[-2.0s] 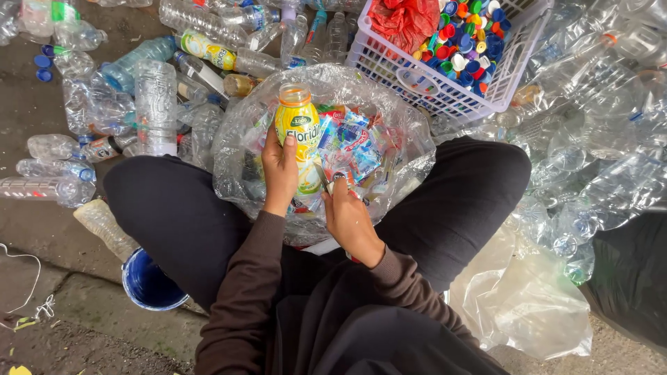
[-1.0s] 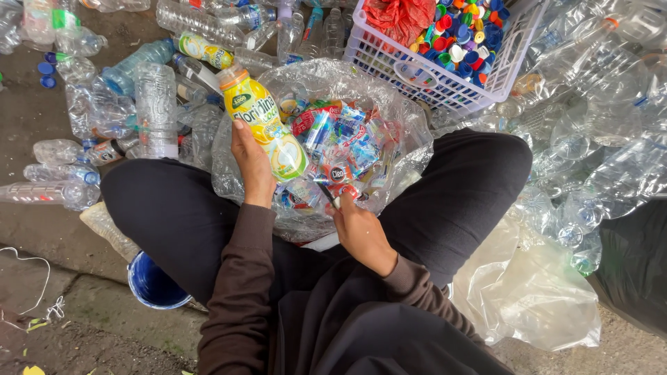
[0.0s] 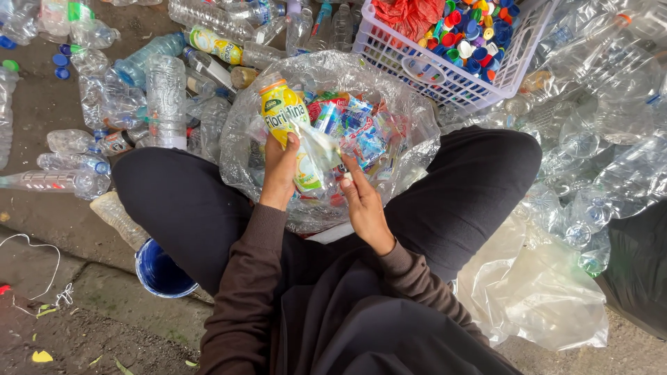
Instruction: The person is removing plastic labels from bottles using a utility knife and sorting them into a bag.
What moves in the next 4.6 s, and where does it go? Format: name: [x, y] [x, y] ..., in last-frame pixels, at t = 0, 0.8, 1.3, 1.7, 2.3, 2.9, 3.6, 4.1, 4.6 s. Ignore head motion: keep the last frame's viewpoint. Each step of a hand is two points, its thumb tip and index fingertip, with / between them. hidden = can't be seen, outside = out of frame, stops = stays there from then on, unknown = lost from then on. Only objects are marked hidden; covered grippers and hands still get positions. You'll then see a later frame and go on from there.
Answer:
red and black utility knife: [348, 182] [381, 197] [368, 160] [379, 168] [379, 160] [358, 144] [339, 167] [447, 144] [661, 203]
Floridina bottle with orange neck ring: [291, 135] [288, 140] [324, 160] [331, 164] [322, 148] [247, 120] [287, 118] [437, 73] hidden
yellow Floridina label: [298, 141] [294, 140] [326, 162] [345, 158] [346, 144] [317, 172] [332, 176] [346, 180] [309, 149]
left hand: [289, 134]/[287, 122] [315, 157]/[292, 128] [345, 179]/[325, 144] [336, 176]/[329, 142] [329, 171]/[308, 128] [250, 124]/[232, 114] [300, 137]/[277, 117] [334, 156]/[332, 149] [329, 156]/[329, 131]
right hand: [346, 181]/[340, 154] [375, 168]/[364, 144] [340, 161]/[347, 156] [376, 143]/[376, 142] [378, 131]/[381, 126] [336, 151]/[359, 135] [306, 178]/[326, 145] [414, 148]/[419, 136] outside

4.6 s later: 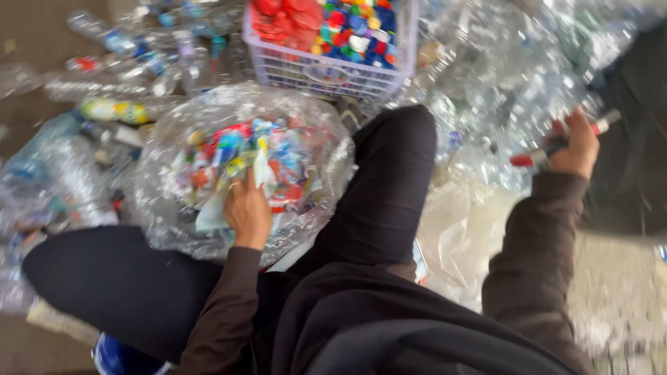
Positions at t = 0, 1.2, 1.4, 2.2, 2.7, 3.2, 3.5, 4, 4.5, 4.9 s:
red and black utility knife: [563, 143] [372, 111] [376, 110] [361, 97] [334, 150] [288, 204] [272, 219] [273, 228] [278, 225] [294, 242]
yellow Floridina label: [238, 187] [268, 227] stops
small clear bottle with red neck ring: hidden hidden hidden hidden [94, 209] [230, 189] [218, 183] [220, 187] [219, 191] [207, 188]
red and white label: hidden hidden hidden hidden [128, 216] [248, 205] [238, 201] [237, 205] [233, 208] [224, 205]
left hand: [260, 188]/[251, 166] [118, 290]/[118, 299] [167, 293]/[168, 299] [155, 281]/[149, 290] [51, 205]/[44, 187] [237, 205]/[228, 188] [232, 198]/[225, 195] [235, 200]/[223, 199] [226, 201]/[217, 202] [214, 199]/[207, 200]
right hand: [580, 111]/[575, 116] [367, 72]/[353, 80] [372, 72]/[359, 80] [360, 52]/[350, 57] [334, 96]/[327, 103] [261, 201]/[276, 179] [261, 221]/[267, 211] [260, 224]/[267, 219] [264, 224]/[271, 219] [273, 232]/[278, 227]

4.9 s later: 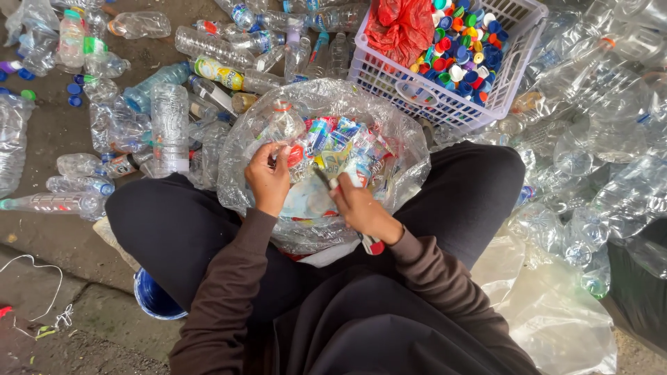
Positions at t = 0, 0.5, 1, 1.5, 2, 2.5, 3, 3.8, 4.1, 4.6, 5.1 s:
red and black utility knife: [348, 208] [353, 161] [370, 162] [350, 159] [351, 165] [390, 164] [611, 227] [479, 122] [479, 121] [403, 135] [365, 149]
small clear bottle with red neck ring: [287, 135] [305, 145] [281, 133] [318, 180] [318, 175] [346, 166] hidden hidden hidden hidden hidden
red and white label: [295, 156] [313, 165] [326, 158] [321, 175] [316, 192] [311, 209] stops
Golda coffee bottle: [244, 103] [244, 103] [244, 103] [244, 103] [244, 103] [244, 103] [244, 103] [247, 114] [226, 91] [318, 149] [313, 181]
gold bottle cap: [266, 109] [266, 109] [266, 109] [266, 109] [266, 109] [266, 109] [266, 109] [263, 117] [248, 81] [356, 127] [339, 153]
gold and white coffee label: [243, 103] [243, 103] [243, 103] [243, 103] [243, 103] [243, 103] [243, 103] [245, 116] [225, 93] [314, 152] [310, 184]
left hand: [290, 148]/[283, 147] [307, 156]/[303, 156] [283, 145]/[281, 143] [324, 180]/[319, 159] [326, 174]/[321, 172] [287, 163]/[275, 136] [151, 154]/[149, 151] [246, 122]/[232, 109] [219, 95]/[201, 92] [297, 187]/[291, 147] [314, 213]/[293, 176]
right hand: [332, 193]/[337, 191] [340, 162]/[348, 165] [350, 155]/[353, 151] [326, 177]/[335, 163] [330, 177]/[345, 176] [365, 161]/[374, 154] [615, 215]/[621, 215] [490, 98]/[475, 89] [493, 96]/[479, 85] [394, 115]/[394, 119] [344, 153]/[355, 158]

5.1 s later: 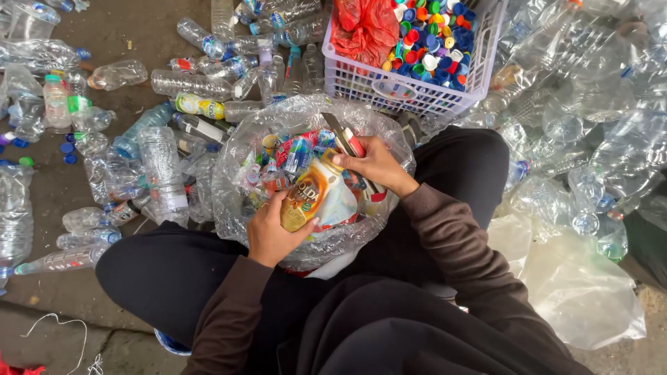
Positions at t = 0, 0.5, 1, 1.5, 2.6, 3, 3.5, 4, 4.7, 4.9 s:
red and black utility knife: [353, 153] [356, 158] [367, 159] [375, 152] [327, 197] [329, 199] [334, 208] [321, 205] [313, 218] [310, 220]
Golda coffee bottle: [311, 192] [318, 196] [321, 205] [310, 206] [287, 189] [281, 189] [282, 183] [282, 191] [256, 190] [250, 186]
gold bottle cap: [333, 159] [340, 164] [346, 163] [356, 157] hidden hidden hidden hidden hidden hidden
gold and white coffee label: [308, 195] [316, 199] [318, 207] [309, 209] [289, 192] [283, 192] [284, 186] [284, 194] [258, 191] [253, 187]
left hand: [317, 223]/[289, 191] [315, 221]/[311, 210] [297, 211]/[313, 194] [290, 220]/[312, 205] [295, 182]/[286, 162] [298, 179]/[278, 159] [296, 176]/[275, 155] [285, 177]/[273, 160] [255, 171]/[245, 158] [246, 169]/[240, 156]
right hand: [333, 160]/[345, 164] [337, 160]/[344, 162] [350, 170]/[359, 170] [362, 168]/[350, 153] [319, 198]/[316, 195] [323, 199]/[324, 204] [322, 201]/[324, 191] [314, 201]/[318, 192] [303, 222]/[311, 214] [303, 225]/[309, 217]

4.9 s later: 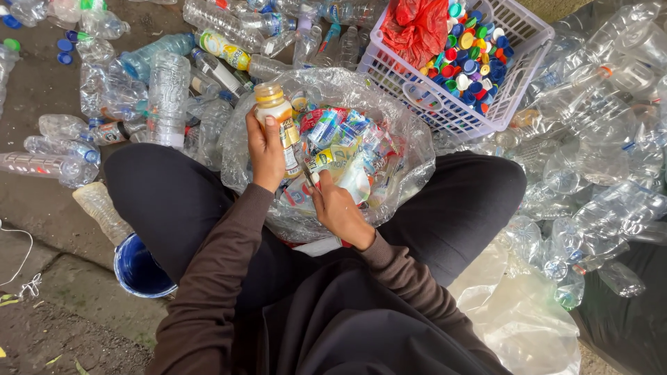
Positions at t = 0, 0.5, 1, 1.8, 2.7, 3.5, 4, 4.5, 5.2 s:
red and black utility knife: [317, 187] [319, 203] [327, 187] [330, 188] [350, 203] [345, 172] [364, 187] [341, 168] [354, 185]
Golda coffee bottle: [278, 130] [256, 121] [277, 126] [287, 139] [306, 140] [317, 154] stops
gold and white coffee label: [279, 133] [258, 125] [279, 129] [289, 142] [306, 143] [317, 156] [312, 153] [314, 153] [320, 157]
left hand: [271, 117]/[265, 103] [232, 107]/[238, 97] [259, 111]/[263, 103] [274, 127]/[273, 117] [328, 164]/[305, 123] [335, 175]/[313, 134] [322, 178]/[300, 122] [334, 167]/[303, 128] [323, 155]/[306, 137]
right hand: [310, 191]/[316, 185] [312, 211]/[316, 204] [328, 194]/[321, 167] [328, 191]/[319, 157] [342, 174]/[333, 157] [341, 165]/[336, 139] [358, 160]/[350, 130] [337, 160]/[331, 135] [348, 158]/[339, 134]

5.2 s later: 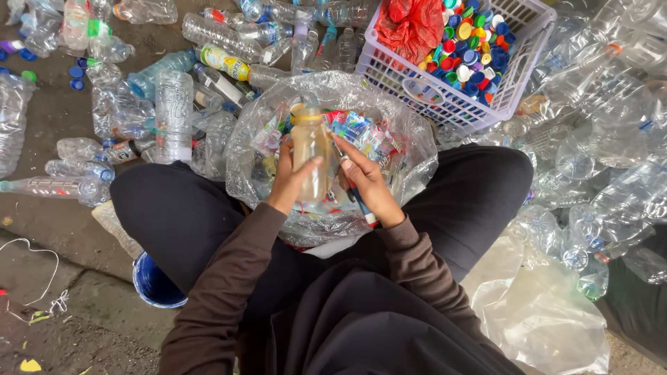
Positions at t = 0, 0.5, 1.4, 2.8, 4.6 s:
red and black utility knife: [352, 185] [364, 170] [353, 181] [464, 115] hidden
Golda coffee bottle: [311, 156] [296, 158] [311, 149] [556, 180] hidden
gold and white coffee label: [317, 160] [331, 162] [353, 115] [353, 115] hidden
clear plastic bag of labels: [331, 158] [331, 158] [331, 158] [346, 155] [341, 148]
yellow-labelled Floridina bottle: [224, 63] [224, 63] [224, 63] [224, 63] [198, 10]
left hand: [320, 158]/[303, 141] [287, 160]/[292, 146] [314, 169]/[304, 145] [257, 180]/[243, 186] [206, 30]/outside
right hand: [345, 160]/[334, 136] [354, 154]/[350, 127] [327, 195]/[337, 163] [449, 116]/[453, 108] unknown

